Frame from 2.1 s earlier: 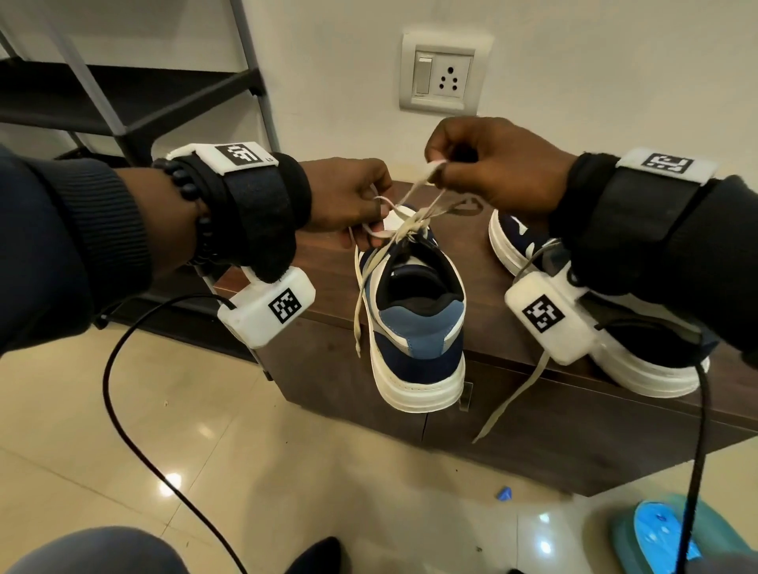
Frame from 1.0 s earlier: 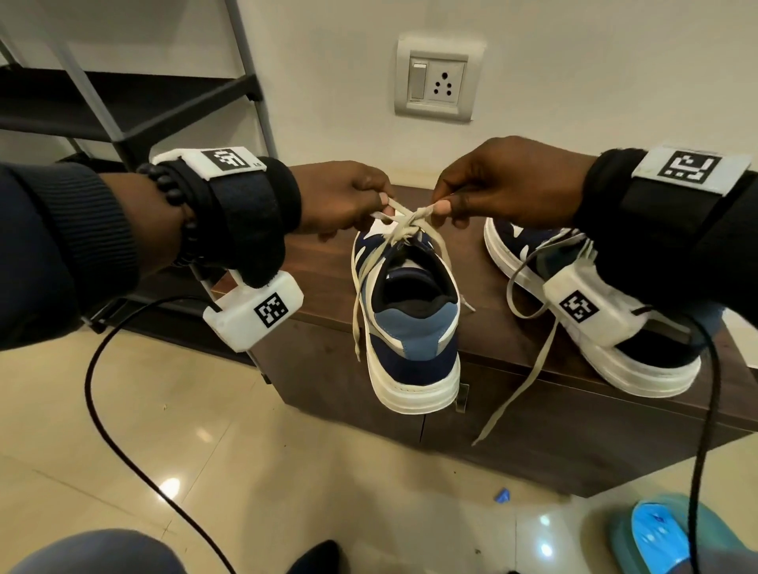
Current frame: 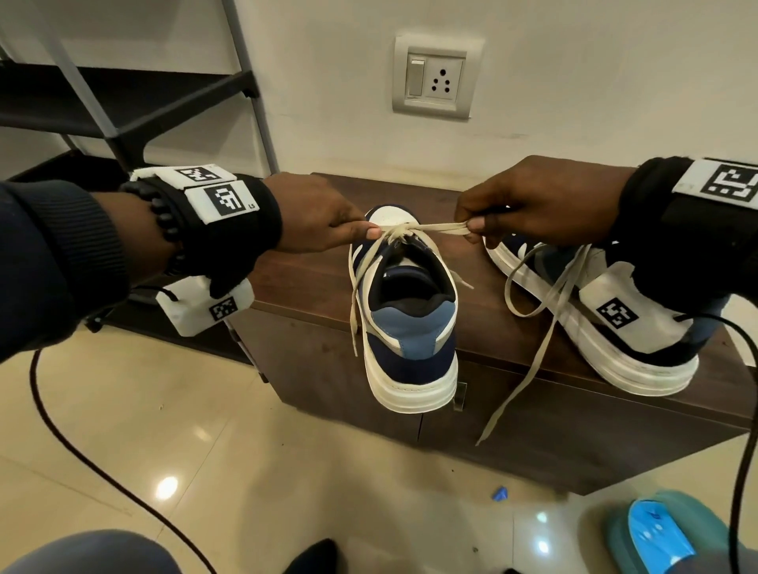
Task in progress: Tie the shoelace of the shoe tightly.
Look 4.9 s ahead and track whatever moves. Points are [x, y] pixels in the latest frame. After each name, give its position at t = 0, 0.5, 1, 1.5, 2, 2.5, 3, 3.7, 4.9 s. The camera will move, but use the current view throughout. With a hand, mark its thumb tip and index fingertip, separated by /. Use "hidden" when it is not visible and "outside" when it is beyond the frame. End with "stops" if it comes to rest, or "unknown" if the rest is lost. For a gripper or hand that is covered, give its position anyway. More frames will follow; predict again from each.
left hand: [381, 229]/[365, 234] [367, 227]/[341, 231] [376, 252]/[387, 225] [381, 230]/[379, 223] [372, 245]/[378, 229] [348, 252]/[347, 241] [378, 239]/[389, 222] [382, 222]/[387, 216] [387, 214]/[392, 217]
right hand: [468, 221]/[473, 240] [482, 243]/[485, 258] [433, 249]/[421, 240] [416, 215]/[417, 217] [424, 214]/[432, 223] [431, 240]/[429, 243] [419, 230]/[419, 226] [421, 228]/[431, 227] [421, 210]/[428, 217]

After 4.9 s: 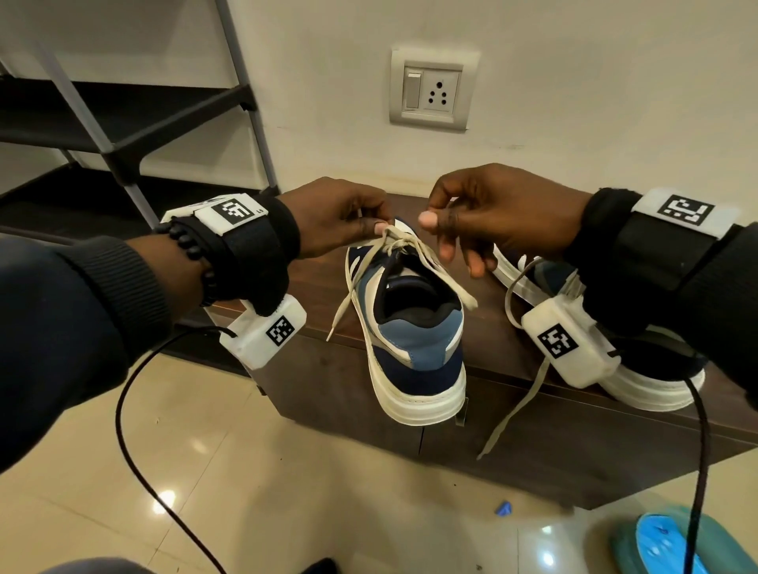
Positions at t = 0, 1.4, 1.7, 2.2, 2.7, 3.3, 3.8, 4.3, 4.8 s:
navy and white laced sneaker: [410, 320] [409, 320] [408, 319] [410, 320] [408, 319] [410, 319] [407, 320] [392, 316] [413, 304]
left hand: [385, 227]/[390, 230] [378, 240]/[382, 246] [377, 239]/[381, 244] [378, 240]/[376, 249] [387, 243]/[366, 255] [378, 259]/[359, 269] [398, 270]/[387, 233] [389, 298]/[410, 258] [405, 254]/[410, 233]
right hand: [419, 224]/[426, 231] [475, 248]/[489, 257] [481, 260]/[498, 269] [457, 255]/[473, 259] [427, 233]/[439, 250] [440, 261]/[460, 278] [406, 298]/[392, 261] [407, 245]/[410, 250] [429, 261]/[428, 231]

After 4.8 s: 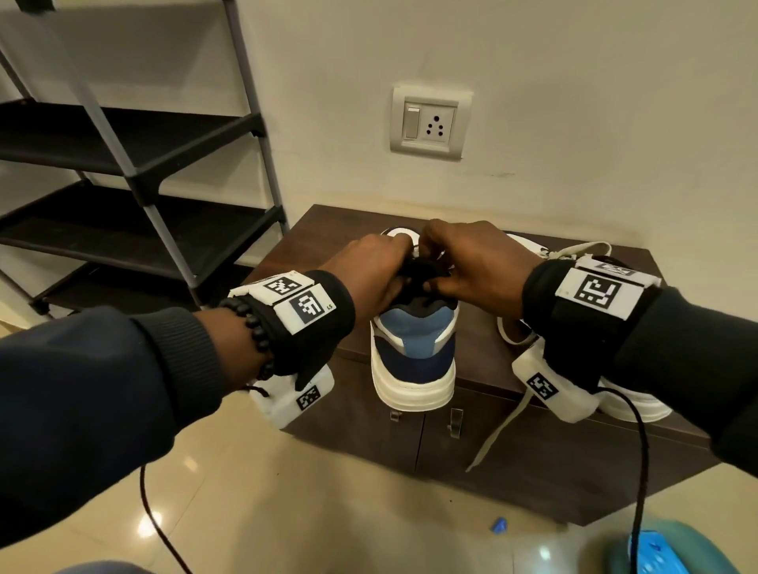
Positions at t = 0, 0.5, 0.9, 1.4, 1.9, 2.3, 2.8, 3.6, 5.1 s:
navy and white laced sneaker: [412, 320] [415, 318] [415, 311] [413, 276] stops
navy and white laced sneaker: [580, 325] [580, 325] [580, 325] [580, 325] [653, 337] [646, 348] [643, 341] [618, 333] [626, 333]
left hand: [404, 273]/[409, 254] [415, 274]/[405, 249] [403, 268]/[390, 256] [429, 210]/[407, 207] [617, 307]/[571, 272] [571, 292]/[557, 266] [563, 271]/[547, 268] [573, 266]/[566, 253] [547, 243]/[527, 244]
right hand: [426, 280]/[426, 252] [421, 275]/[431, 259] [432, 274]/[441, 266] [503, 216]/[499, 219] [627, 269]/[629, 263] [612, 292]/[624, 280] [578, 297]/[592, 320] [554, 365]/[547, 339] [605, 262]/[600, 272]

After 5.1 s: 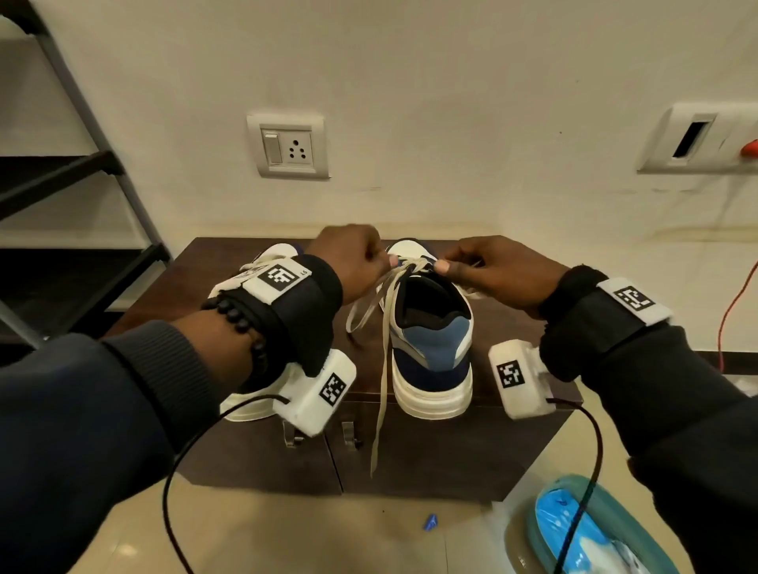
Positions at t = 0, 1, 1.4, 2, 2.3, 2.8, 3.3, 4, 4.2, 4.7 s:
navy and white laced sneaker: [428, 328] [428, 328] [425, 327] [417, 267] [406, 222] [385, 212] [366, 212] [376, 207] [386, 211] [357, 209]
left hand: [392, 251]/[375, 254] [405, 269]/[409, 266] [411, 215]/[385, 239] [401, 285]/[389, 268] [373, 265]/[371, 222] [357, 282]/[362, 219] [385, 282]/[351, 235] [362, 275]/[341, 222] [362, 271]/[343, 226] [352, 269]/[325, 229]
right hand: [439, 261]/[443, 270] [444, 259]/[442, 260] [442, 253]/[439, 258] [441, 207]/[437, 213] [457, 214]/[444, 222] [443, 221]/[423, 227] [429, 236]/[418, 250] [428, 243]/[436, 236] [387, 259]/[403, 244] [466, 240]/[468, 233]

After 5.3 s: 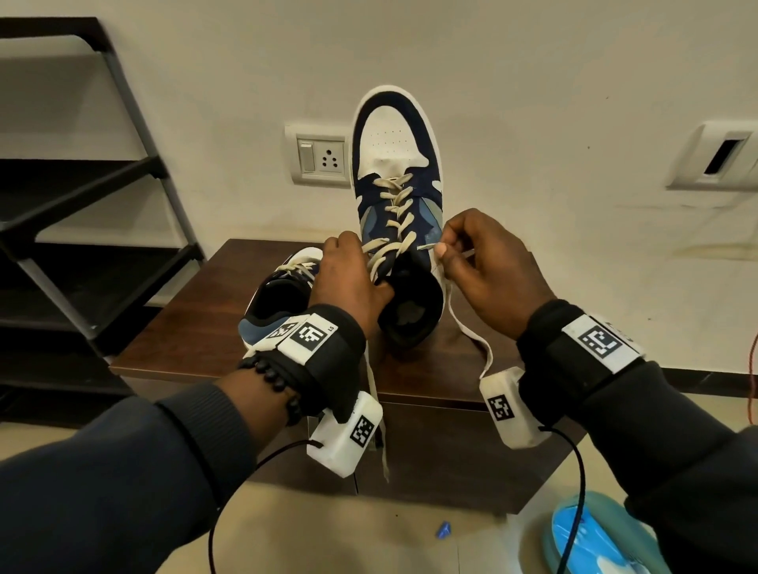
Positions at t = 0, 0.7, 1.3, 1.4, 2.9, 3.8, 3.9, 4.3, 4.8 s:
navy and white laced sneaker: [399, 218] [405, 217] [395, 220] [390, 221] [429, 335] [422, 297] [422, 250] [422, 250] [425, 336]
left hand: [383, 279]/[360, 248] [385, 275]/[371, 259] [396, 285]/[377, 264] [395, 285]/[375, 264] [430, 311]/[408, 255] [410, 274]/[398, 261] [407, 264]/[397, 242] [412, 271]/[397, 251] [406, 302]/[387, 293]
right hand: [445, 246]/[449, 248] [473, 251]/[473, 250] [443, 246]/[439, 242] [439, 251]/[437, 243] [429, 282]/[435, 270] [449, 280]/[450, 266] [448, 269]/[453, 241] [446, 267]/[460, 240] [428, 293]/[442, 280]

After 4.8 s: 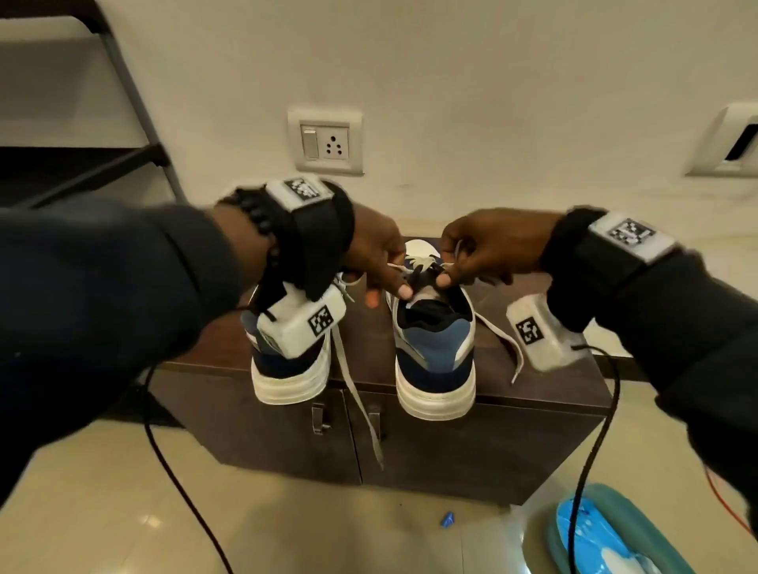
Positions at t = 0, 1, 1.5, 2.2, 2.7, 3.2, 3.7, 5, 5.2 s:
left hand: [412, 293]/[392, 284] [430, 196]/[423, 210] [419, 270]/[416, 242] [454, 248]/[472, 227] [435, 197]/[418, 218] [436, 220]/[434, 234] [449, 225]/[429, 243] [451, 206]/[434, 242] [452, 209]/[434, 243]
right hand: [435, 284]/[449, 271] [442, 217]/[469, 216] [491, 264]/[506, 257] [473, 109]/[473, 105] [430, 234]/[449, 240] [455, 135]/[456, 150] [485, 137]/[485, 144] [439, 251]/[428, 234] [440, 244]/[439, 244]

